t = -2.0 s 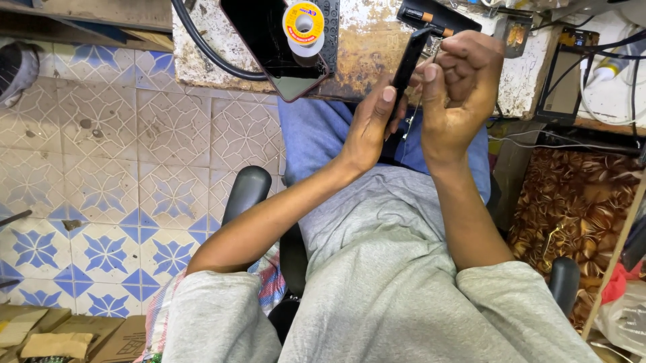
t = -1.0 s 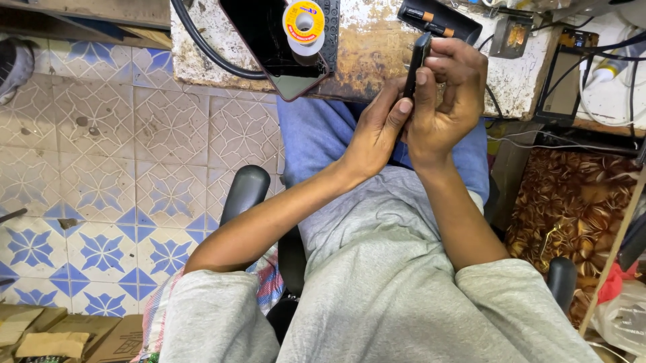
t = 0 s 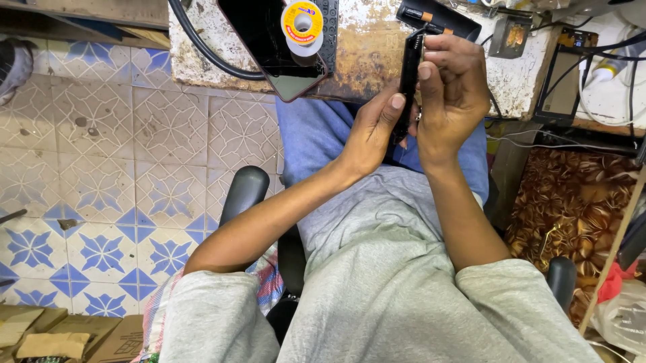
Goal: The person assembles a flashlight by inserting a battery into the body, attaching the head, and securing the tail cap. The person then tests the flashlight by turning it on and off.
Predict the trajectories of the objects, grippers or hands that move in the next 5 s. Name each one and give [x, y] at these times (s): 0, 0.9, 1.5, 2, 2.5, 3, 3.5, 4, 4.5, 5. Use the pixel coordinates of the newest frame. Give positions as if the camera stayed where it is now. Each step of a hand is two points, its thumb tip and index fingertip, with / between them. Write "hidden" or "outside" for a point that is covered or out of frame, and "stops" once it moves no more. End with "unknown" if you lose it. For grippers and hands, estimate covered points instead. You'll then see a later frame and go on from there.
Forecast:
black plastic device casing: [407, 87] [408, 89] [412, 90] [412, 93] [413, 93] stops
green circuit board with black backing: [419, 91] [430, 94] [430, 97] [438, 107] [437, 114] [459, 96] [455, 97] [464, 95] [461, 98] [456, 97]
left hand: [399, 97]/[423, 94] [398, 98]/[424, 91] [398, 100]/[423, 102] [397, 99]/[420, 84] [399, 101]/[423, 85] [401, 103]/[420, 84] [401, 103]/[420, 86] [401, 102]/[423, 87] [409, 107]/[427, 85] [408, 105]/[426, 84]
right hand: [428, 64]/[427, 61] [456, 66]/[439, 41] [452, 57]/[456, 44] [450, 59]/[453, 51] [448, 56]/[459, 62] [441, 57]/[447, 61] [443, 65]/[446, 59] [449, 59]/[452, 59] [450, 58]/[450, 59] [447, 56]/[447, 52]

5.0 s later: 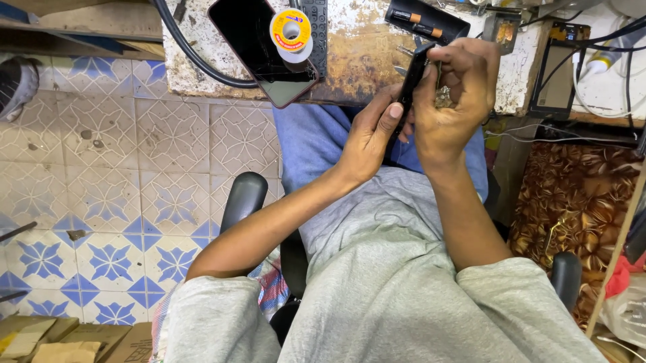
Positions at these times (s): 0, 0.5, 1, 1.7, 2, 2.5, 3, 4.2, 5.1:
green circuit board with black backing: [443, 97] [454, 86] [436, 114] [455, 97] [448, 99] [440, 99] [451, 96] [452, 97] [443, 96]
right hand: [432, 58]/[432, 53] [449, 59]/[442, 46] [448, 56]/[444, 52] [439, 56]/[442, 58] [429, 57]/[431, 60] [431, 67]/[427, 52] [434, 55]/[432, 55] [437, 52]/[443, 55] [437, 64]/[440, 62]

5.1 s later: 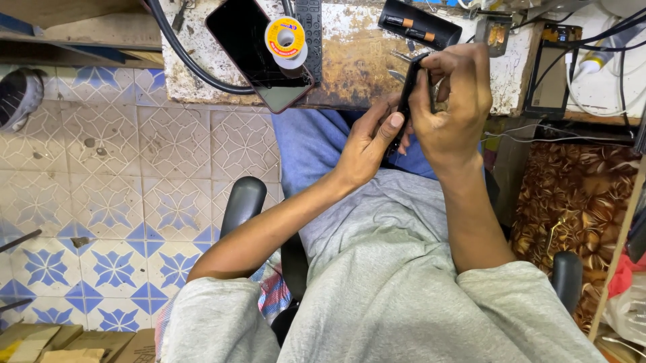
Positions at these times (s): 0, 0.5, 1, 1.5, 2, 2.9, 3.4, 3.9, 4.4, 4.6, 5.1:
black plastic device casing: [406, 101] [399, 98] [399, 98] [396, 94] [384, 82] [374, 74] [368, 77] [366, 80] stops
green circuit board with black backing: [433, 99] [416, 90] [406, 98] [401, 98] [388, 85] [377, 75] [374, 77] [372, 81] [371, 84] stops
left hand: [398, 117]/[413, 93] [394, 111]/[410, 91] [397, 109]/[413, 87] [388, 101]/[404, 85] [373, 88]/[389, 74] [361, 81]/[385, 64] [364, 84]/[382, 70] [364, 91]/[382, 80] [361, 89]/[379, 84] [363, 88]/[374, 95] [359, 87]/[374, 85]
right hand: [426, 68]/[429, 65] [409, 75]/[417, 56] [401, 75]/[412, 64] [399, 79]/[401, 60] [411, 104]/[383, 72] [384, 131]/[385, 92] [384, 131]/[384, 102] [384, 139]/[384, 109] [388, 134]/[388, 112] stops

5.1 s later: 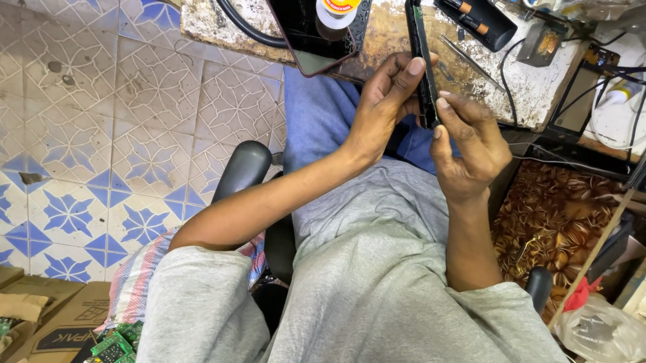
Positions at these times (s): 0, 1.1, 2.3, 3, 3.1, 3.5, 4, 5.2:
black plastic device casing: [420, 61] [422, 62] [478, 100] [485, 122] [487, 121] [465, 121] [467, 124] [417, 77]
green circuit board with black backing: [426, 65] [426, 65] [476, 103] [486, 123] [488, 122] [465, 122] [466, 126] [418, 82]
left hand: [417, 66]/[429, 67] [421, 69]/[429, 69] [463, 116]/[476, 112] [475, 130]/[489, 111] [474, 130]/[486, 115] [459, 122]/[463, 137] [460, 122]/[470, 134] [427, 69]/[427, 36]
right hand: [440, 122]/[441, 100] [413, 117]/[433, 103] [513, 100]/[528, 59] [525, 111]/[513, 80] [527, 108]/[513, 77] [496, 108]/[467, 91] [498, 117]/[482, 79] [427, 129]/[408, 125]

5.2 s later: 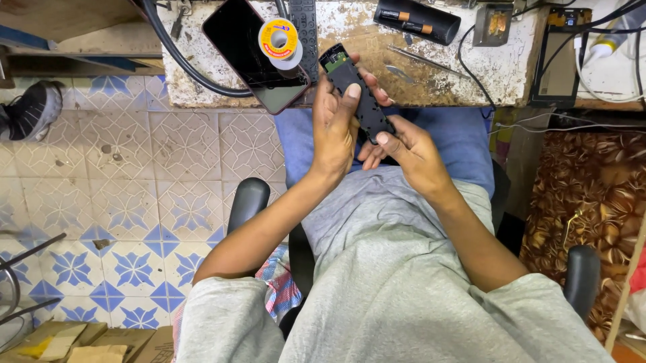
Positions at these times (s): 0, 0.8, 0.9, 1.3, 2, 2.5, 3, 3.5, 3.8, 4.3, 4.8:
black plastic device casing: [356, 94] [378, 124] [384, 133] [394, 148] [402, 141] [415, 109] [419, 117] [412, 118] [401, 119] [399, 114] [404, 117]
green circuit board with black backing: [358, 98] hidden hidden hidden hidden hidden [420, 118] [413, 118] [402, 119] hidden hidden
left hand: [356, 87]/[354, 58] [372, 135]/[383, 128] [377, 143]/[389, 135] [393, 152]/[406, 150] [407, 114]/[431, 123] [415, 121]/[420, 99] [409, 131]/[423, 97] [412, 127]/[412, 107] [409, 117]/[414, 114] [404, 107]/[405, 144] [403, 118]/[410, 144]
right hand: [379, 136]/[368, 135] [428, 115]/[425, 100] [436, 119]/[433, 102] [435, 113]/[432, 96] [439, 110]/[438, 87] [458, 97]/[443, 77] [464, 105]/[452, 76] [450, 102]/[435, 83] [428, 102]/[413, 91] [420, 92]/[394, 92] [418, 100]/[397, 91]

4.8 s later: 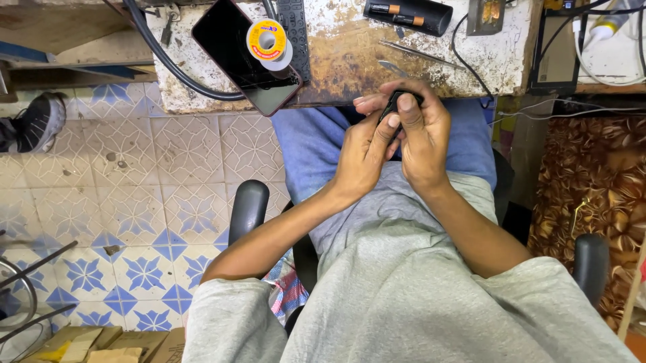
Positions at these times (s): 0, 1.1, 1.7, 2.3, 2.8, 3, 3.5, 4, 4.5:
black plastic device casing: [396, 113] [400, 112] [412, 134] [408, 137] [413, 135] [411, 131] [394, 126] [369, 106] [367, 104]
left hand: [395, 113]/[404, 139] [402, 123]/[399, 102] [404, 127]/[419, 123] [396, 122]/[409, 129] [396, 132]/[412, 134] [395, 129]/[415, 129] [388, 119]/[409, 111] [362, 97]/[387, 83] [357, 90]/[386, 80]
right hand: [409, 95]/[388, 86] [401, 117]/[409, 68] [431, 91]/[417, 73] [426, 91]/[411, 77] [443, 111]/[436, 70] [440, 110]/[435, 71] [414, 101]/[409, 76] [393, 125]/[395, 101] [362, 160]/[362, 142]

